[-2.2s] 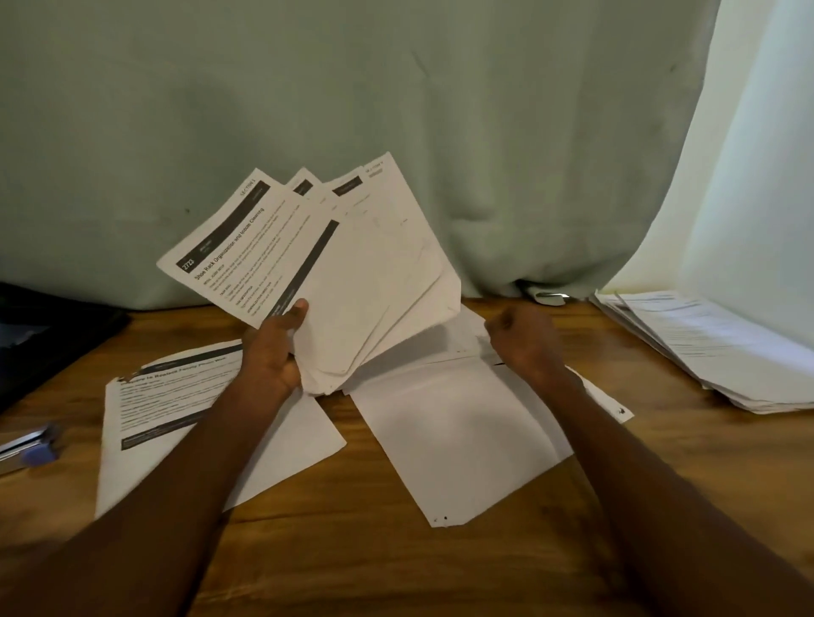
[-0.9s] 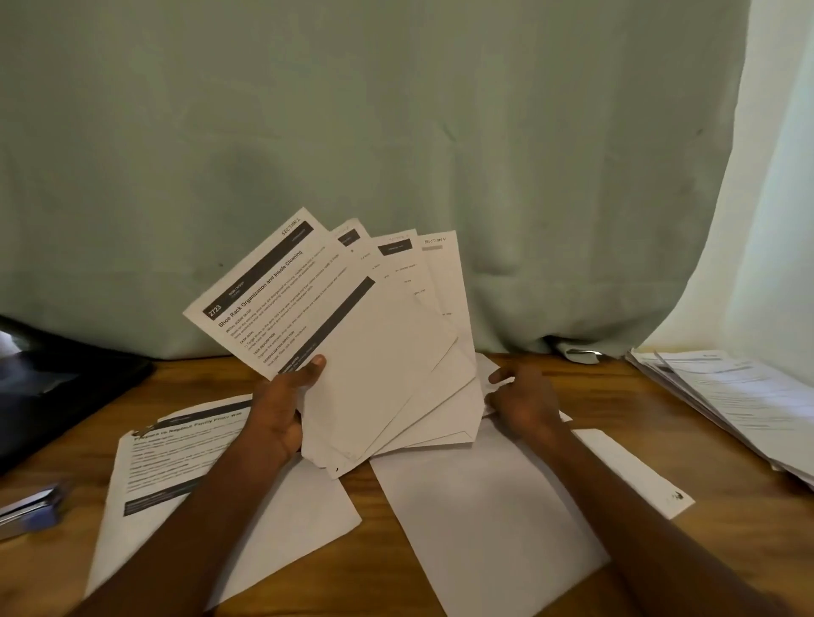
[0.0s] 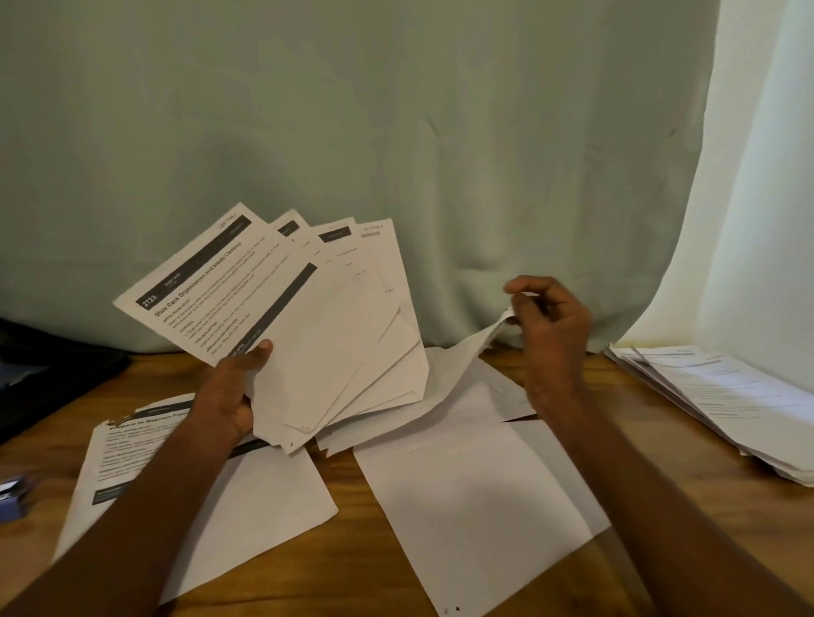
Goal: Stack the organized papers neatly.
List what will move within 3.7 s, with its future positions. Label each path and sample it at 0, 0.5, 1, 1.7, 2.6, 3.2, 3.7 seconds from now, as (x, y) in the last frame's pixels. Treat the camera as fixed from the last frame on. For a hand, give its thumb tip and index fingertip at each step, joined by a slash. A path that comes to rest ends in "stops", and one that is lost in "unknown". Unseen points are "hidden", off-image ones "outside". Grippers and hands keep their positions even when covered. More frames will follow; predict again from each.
stack of printed papers: (287, 326) (303, 329) (264, 320) (232, 296) (217, 294) (255, 302) (251, 299)
printed sheet with dark bands: (439, 375) (446, 426) (398, 421) (459, 333) (508, 290) (531, 283) (467, 312)
left hand: (277, 349)/(262, 329) (287, 352)/(272, 335) (258, 345)/(234, 340) (238, 335)/(221, 335) (226, 332)/(217, 330) (255, 333)/(239, 317) (247, 334)/(227, 315)
right hand: (521, 304)/(511, 287) (464, 361)/(436, 361) (399, 449)/(397, 401) (500, 318)/(492, 322) (536, 312)/(510, 303) (548, 313)/(519, 299) (485, 352)/(471, 339)

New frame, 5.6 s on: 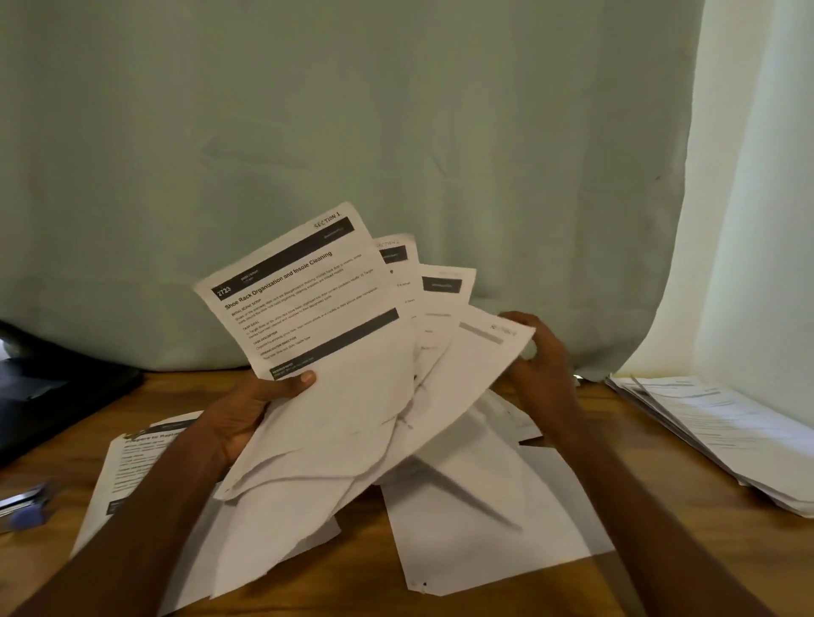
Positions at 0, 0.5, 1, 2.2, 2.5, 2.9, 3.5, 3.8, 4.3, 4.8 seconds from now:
stack of printed papers: (343, 375) (346, 375) (349, 374) (332, 351) (331, 348) (332, 346) (372, 382) (383, 386) (370, 377) (358, 368)
printed sheet with dark bands: (471, 445) (466, 472) (462, 497) (468, 427) (470, 422) (472, 418) (469, 480) (472, 448) (477, 397) (468, 392)

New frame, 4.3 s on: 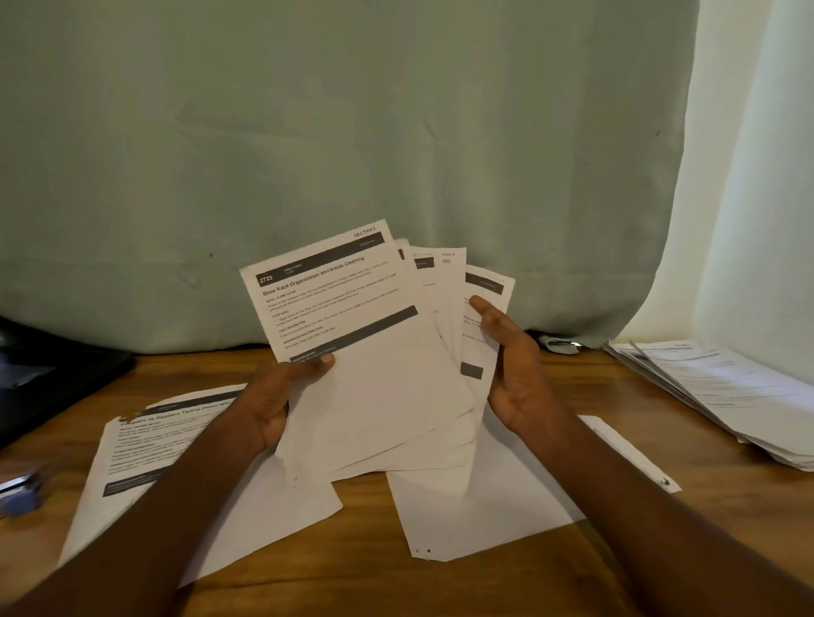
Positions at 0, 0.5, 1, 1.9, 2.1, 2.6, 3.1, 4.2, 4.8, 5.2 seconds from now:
stack of printed papers: (366, 350) (354, 341) (357, 337) (349, 330) (359, 333) (364, 339) (361, 333) (226, 304) (172, 314) (148, 294)
printed sheet with dark bands: (476, 366) (467, 362) (480, 354) (491, 338) (493, 336) (492, 349) (488, 343) hidden hidden hidden
left hand: (333, 363)/(325, 335) (321, 357)/(310, 336) (324, 356)/(318, 332) (315, 352)/(305, 331) (322, 353)/(313, 328) (329, 355)/(319, 333) (326, 350)/(317, 329) (230, 329)/(223, 324) (177, 335)/(158, 337) (155, 318)/(143, 318)
right hand: (476, 317)/(471, 306) (464, 330)/(463, 306) (452, 338)/(467, 306) (459, 341)/(462, 329) (463, 346)/(467, 336) (475, 330)/(472, 317) (485, 325)/(502, 291) (497, 339)/(489, 332) (375, 414)/(382, 411) (235, 490)/(284, 406)

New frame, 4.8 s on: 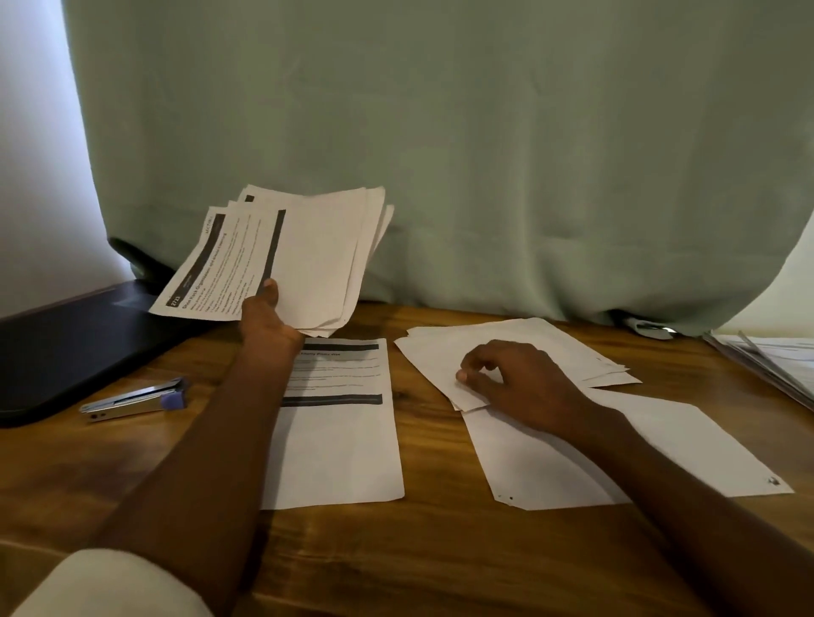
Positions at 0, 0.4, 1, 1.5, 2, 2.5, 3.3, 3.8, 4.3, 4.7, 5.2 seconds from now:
stack of printed papers: (280, 261) (263, 241) (308, 228) (370, 271) (409, 301) (409, 270) (357, 288) (357, 279) (371, 260) (370, 275) (368, 276)
printed sheet with worn corner: (324, 413) (324, 413) (431, 283) (491, 269) (494, 282) hidden hidden hidden hidden hidden hidden
left hand: (284, 280)/(267, 281) (269, 262)/(257, 262) (297, 257)/(299, 242) (342, 274)/(339, 251) (382, 294)/(373, 267) (369, 242)/(355, 216) (309, 302)/(289, 270) (314, 295)/(305, 284) (321, 305)/(315, 290) (332, 331)/(313, 323) (320, 315)/(306, 307)
right hand: (458, 370)/(463, 369) (335, 418)/(373, 353) (480, 312)/(481, 300) (508, 296)/(510, 287) (478, 313)/(474, 303) (463, 266)/(471, 247) (397, 304)/(407, 292) (387, 312)/(393, 309) (390, 325)/(407, 316) (384, 357)/(409, 336) (385, 346)/(411, 320)

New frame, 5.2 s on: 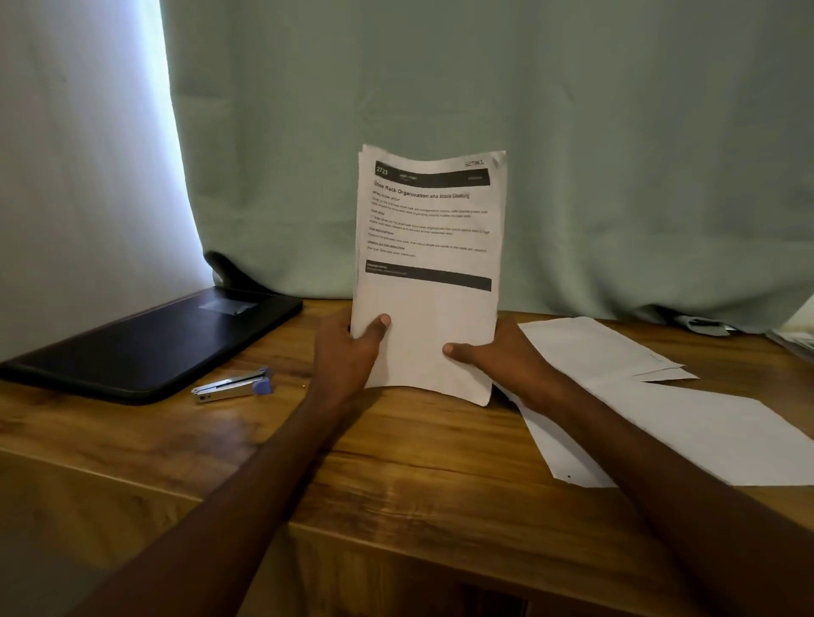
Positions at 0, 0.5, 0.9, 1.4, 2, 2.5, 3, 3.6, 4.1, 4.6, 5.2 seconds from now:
stack of printed papers: (427, 277) (426, 279) (430, 272) (426, 272) (423, 273) (463, 336) (438, 382) (455, 400) stops
left hand: (386, 313)/(373, 306) (396, 314)/(376, 298) (400, 318)/(384, 294) (398, 325)/(381, 308) (404, 332)/(393, 320) (429, 356)/(429, 336) (387, 302)/(399, 312) (379, 315)/(380, 309) (388, 313)/(391, 317) (397, 313)/(408, 322) (393, 314)/(406, 324)
right hand: (444, 340)/(465, 317) (444, 333)/(462, 316) (446, 332)/(469, 326) (440, 347)/(462, 340) (448, 332)/(463, 319) (507, 307)/(499, 293) (473, 333)/(463, 321) (487, 336)/(477, 328) (489, 334)/(480, 324) (488, 327)/(479, 322) (485, 327)/(480, 328)

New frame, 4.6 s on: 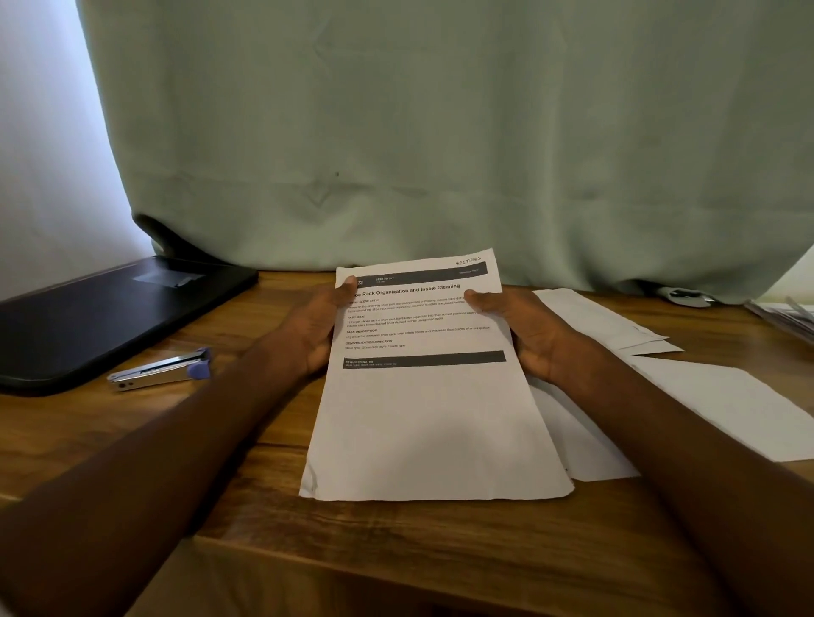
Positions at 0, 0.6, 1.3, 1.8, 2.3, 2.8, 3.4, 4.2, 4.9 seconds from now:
stack of printed papers: (425, 374) (429, 374) (430, 372) (427, 372) (422, 377) (374, 391) (287, 380) (126, 379) (390, 394)
silver and blue stapler: (160, 370) (160, 370) (160, 370) (160, 370) (160, 370) (160, 370) hidden hidden (531, 250)
left hand: (362, 283)/(375, 294) (358, 284)/(372, 295) (353, 280)/(353, 281) (373, 291)/(373, 289) (369, 298)/(369, 294) (320, 314)/(320, 306) (219, 319)/(222, 309) (25, 320)/(51, 306) (391, 312)/(407, 306)
right hand: (465, 298)/(455, 293) (461, 298)/(456, 299) (460, 302)/(455, 295) (459, 302)/(451, 295) (452, 304)/(448, 297) (413, 312)/(409, 309) (416, 284)/(397, 300) (205, 364)/(201, 339) (529, 230)/(531, 236)

